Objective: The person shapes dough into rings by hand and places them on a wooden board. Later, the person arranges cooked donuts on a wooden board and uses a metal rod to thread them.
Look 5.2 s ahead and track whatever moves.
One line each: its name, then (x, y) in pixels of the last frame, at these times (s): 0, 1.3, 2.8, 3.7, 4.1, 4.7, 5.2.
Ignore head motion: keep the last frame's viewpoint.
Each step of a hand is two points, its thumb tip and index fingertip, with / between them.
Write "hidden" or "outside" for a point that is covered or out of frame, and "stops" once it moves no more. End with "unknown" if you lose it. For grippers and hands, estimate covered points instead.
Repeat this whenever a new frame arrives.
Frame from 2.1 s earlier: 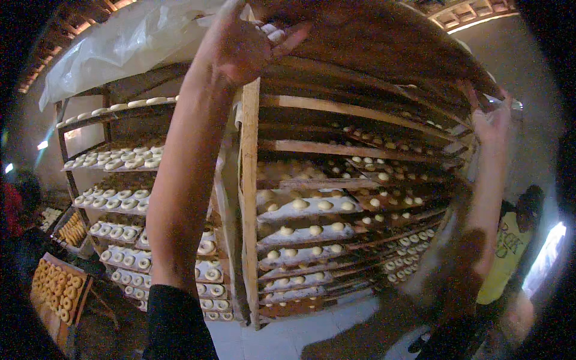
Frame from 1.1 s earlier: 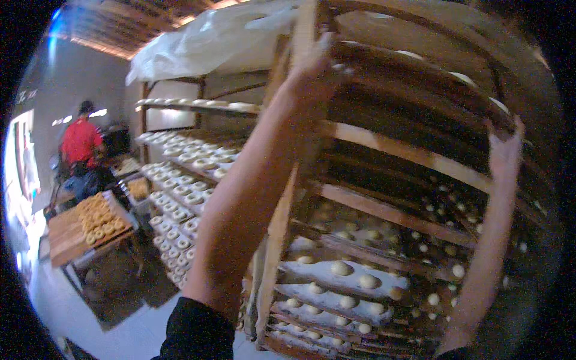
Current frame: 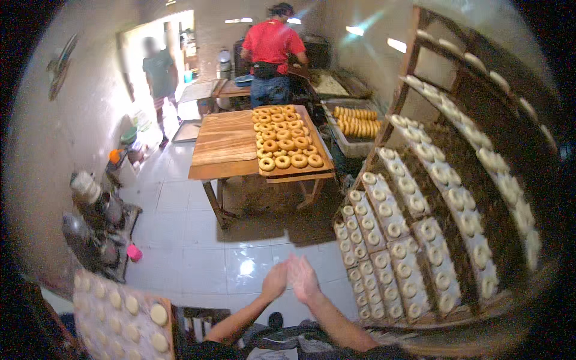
wooden donut skewer: (360, 131) (364, 113) (245, 145) (262, 163) (244, 167) (228, 154) (220, 164)
fried donut: hidden hidden hidden (290, 177) (278, 183) (287, 164) (276, 160)
left hand: (287, 273)/(286, 267) (337, 121)/(332, 130) (184, 192)/(191, 208) (213, 218)/(216, 233) (185, 224)/(190, 238) (173, 205)/(177, 222) (164, 212)/(170, 225)
right hand: (309, 256)/(296, 248) (345, 216)/(344, 219) (299, 153)/(303, 148) (298, 151)/(300, 149) (294, 154)/(297, 147) (278, 160)/(283, 151) (274, 158)/(278, 147)

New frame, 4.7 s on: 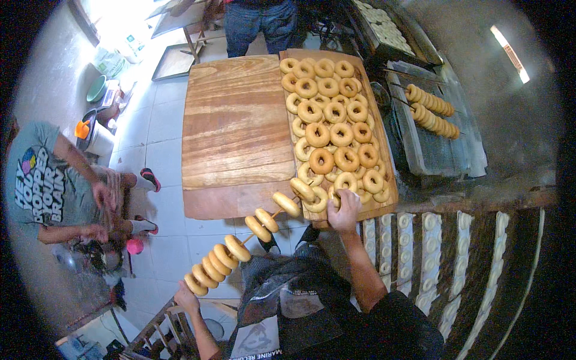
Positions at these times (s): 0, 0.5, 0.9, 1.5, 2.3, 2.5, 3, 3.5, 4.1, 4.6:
wooden donut skewer: (254, 234) (239, 239) (239, 237) (246, 236) (263, 237) (273, 232) (287, 218) (301, 174) (297, 177) (327, 136)
fried donut: (346, 184) (346, 184) (345, 183) (375, 178) stops
fried donut: (335, 196) (318, 184) (316, 194) (320, 191) (333, 191) stops
fried donut: hidden hidden hidden hidden (293, 215) (306, 214) (328, 198) (344, 141) (357, 72) (353, 72)
fried donut: hidden hidden hidden hidden hidden hidden hidden (313, 165) (320, 156) (338, 127)
fried donut: hidden hidden hidden hidden hidden hidden hidden hidden (294, 187) (330, 138)
left hand: (180, 280)/(190, 289) (170, 281)/(181, 286) (176, 286)/(186, 292) (177, 278)/(189, 288) (184, 269)/(195, 275) (192, 259)/(204, 268) (210, 242)/(220, 253) (225, 222)/(238, 236) (246, 245)/(256, 243) (283, 189)/(292, 200)
right hand: (328, 202)/(338, 187) (320, 195)/(329, 178) (347, 186)/(357, 178) (322, 189)/(333, 177) (343, 197)/(348, 190) (328, 218)/(337, 210) (332, 209)/(349, 195) (355, 141)/(366, 132) (358, 74)/(366, 71) (366, 110)/(366, 100)

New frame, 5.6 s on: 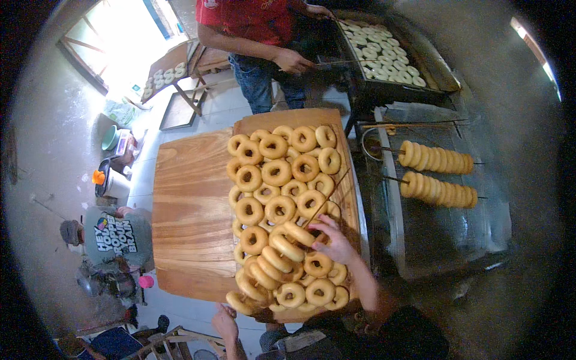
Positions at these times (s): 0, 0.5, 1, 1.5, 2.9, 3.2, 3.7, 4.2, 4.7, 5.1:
wooden donut skewer: (290, 240) (273, 275) (298, 270) (273, 286) (281, 298) (262, 298) (283, 310) (267, 316) (263, 296) (214, 276)
fried donut: (300, 234) (336, 184) stops
fried donut: (287, 248) (275, 271) (318, 253) (337, 210) stops
fried donut: hidden hidden (307, 264) (284, 277) (340, 241) stops
fried donut: hidden hidden (297, 271) (266, 292) (331, 281) (348, 264) stops
fried donut: hidden hidden (289, 279) (260, 300) (313, 282) (311, 276) (366, 291) (358, 295) (348, 287) (348, 293)
fried donut: hidden hidden hidden (248, 310) (276, 289) (249, 289) (288, 291) (250, 308) (246, 297) (228, 249)
fried donut: hidden (222, 324) (256, 305) (234, 327) (250, 300) (222, 303) (257, 302) (222, 321) (227, 320) (217, 279)
left hand: (217, 304)/(231, 318) (204, 328)/(213, 333) (224, 310)/(240, 323) (198, 337)/(216, 348) (195, 312)/(207, 326) (170, 317)/(182, 329) (199, 311)/(209, 326) (179, 333)/(187, 346) (189, 341)/(203, 353) (196, 326)/(206, 332)
right hand: (312, 241)/(315, 224) (331, 190)/(341, 185) (322, 263)/(341, 240) (332, 223)/(346, 209) (329, 286)/(333, 275) (341, 267)/(354, 264) (344, 303)/(369, 301) (351, 292)/(364, 290) (346, 299)/(361, 289) (358, 297)/(363, 289)

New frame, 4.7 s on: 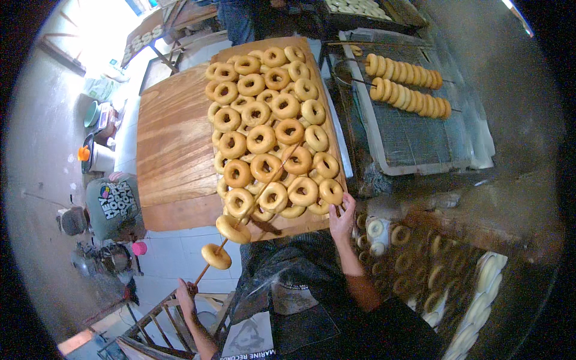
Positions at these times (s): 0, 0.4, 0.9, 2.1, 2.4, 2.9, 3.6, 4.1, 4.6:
wooden donut skewer: (248, 214) (196, 194) (151, 188) (409, 60) (376, 44) stops
metal donut skewer: (409, 99) (409, 99) (409, 99) (409, 99) (409, 99) (404, 97) (409, 112) (198, 155) (127, 151)
fried donut: (233, 229) (211, 177) (178, 136) (184, 128) stops
fried donut: (216, 256) (203, 210) (178, 166) (178, 141) stops
fried donut: hidden hidden hidden hidden hidden hidden hidden (214, 206) (157, 169)
left hand: (176, 278)/(192, 291) (182, 256)/(192, 264) (161, 235)/(171, 242) (217, 166)/(215, 152) (182, 225)/(178, 218) (199, 226)/(196, 215) (161, 222)/(164, 216) (137, 225)/(142, 220) (133, 234)/(136, 227)
right hand: (332, 207)/(346, 195) (343, 201)/(348, 193) (249, 216)/(249, 209) (378, 60)/(375, 67) (372, 44)/(363, 50) (351, 77)/(343, 81) (351, 168)/(347, 170) (202, 231)/(198, 237) (146, 190)/(145, 199)

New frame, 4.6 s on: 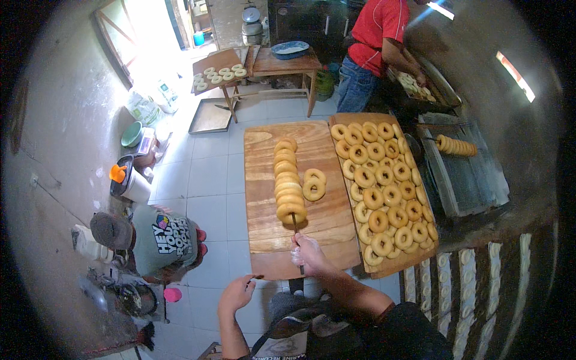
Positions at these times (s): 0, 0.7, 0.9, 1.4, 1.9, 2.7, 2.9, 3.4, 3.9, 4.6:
metal donut skewer: (289, 187) (469, 281) (485, 183) (448, 132) hidden hidden hidden hidden hidden hidden
fried donut: (313, 189) (313, 189) (313, 189) (313, 189) (313, 189) (313, 189) (313, 189) (313, 189) (313, 189) (314, 201)
fried donut: (292, 213) (302, 225) (302, 225) (302, 225) (302, 225) (265, 237) (264, 238) (260, 239) stops
fried donut: hidden (300, 214) (300, 214) (300, 214) (300, 214) (292, 219) (293, 238) (281, 235) stops
fried donut: hidden hidden hidden (292, 208) (292, 208) (292, 208) (292, 208) (292, 208) (306, 237) (304, 234)
left hand: (254, 283)/(255, 276) (293, 241)/(282, 237) (286, 252)/(278, 254) (312, 289)/(311, 297) (306, 286)/(301, 292) (259, 239)/(252, 235) (260, 245)/(261, 238) (268, 249)/(271, 238) (289, 247)/(291, 242) (297, 245)/(299, 237)
right hand: (297, 233)/(294, 242) (482, 287)/(474, 299) (470, 214)/(465, 217) (435, 128)/(431, 132) (412, 137)/(407, 138) (298, 227)/(299, 213) (304, 246)/(308, 231) (306, 221)/(308, 212) (310, 252)/(310, 242) (319, 209)/(322, 200)

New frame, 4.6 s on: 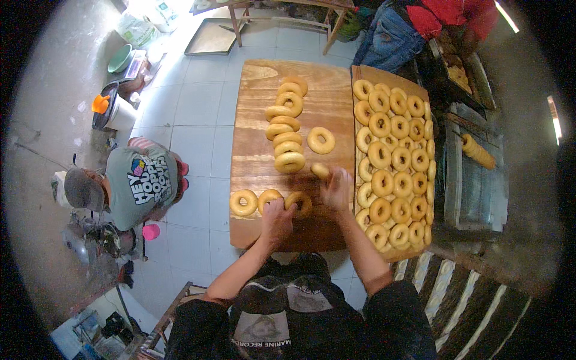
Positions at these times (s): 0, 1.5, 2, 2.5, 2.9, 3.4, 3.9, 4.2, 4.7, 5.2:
fried donut: (320, 139) (346, 206) (341, 207) (343, 211) stops
fried donut: (321, 171) (326, 209) stops
fried donut: (290, 162) (298, 169) (248, 173) stops
fried donut: (289, 149) (289, 149) (289, 149) (279, 175) stops
fried donut: (287, 139) (287, 139) (287, 139) (287, 139) (286, 142) (307, 174) (303, 180) stops
fried donut: hidden (283, 131) (283, 131) (283, 131) (283, 131) (283, 131) (279, 133) (324, 151) (329, 175) (340, 176)
fried donut: hidden (288, 122) (288, 122) (288, 122) (288, 122) (288, 122) (288, 122) (291, 125) (295, 132) (355, 165)
left hand: (289, 215)/(293, 206) (296, 177)/(296, 169) (238, 183)/(247, 174) (257, 193)/(263, 183) (273, 190)/(275, 180) (274, 189)/(278, 174) (269, 144)/(267, 137) (283, 132)/(284, 118) (299, 141)/(304, 127) (341, 165)/(345, 151)
right hand: (324, 180)/(331, 172) (359, 204)/(350, 200) (335, 205)/(344, 196) (299, 179)/(300, 170) (295, 146)/(299, 132) (320, 177)/(322, 164) (288, 141)/(287, 127) (321, 167)/(330, 154) (339, 178)/(343, 159) (351, 173)/(360, 162)

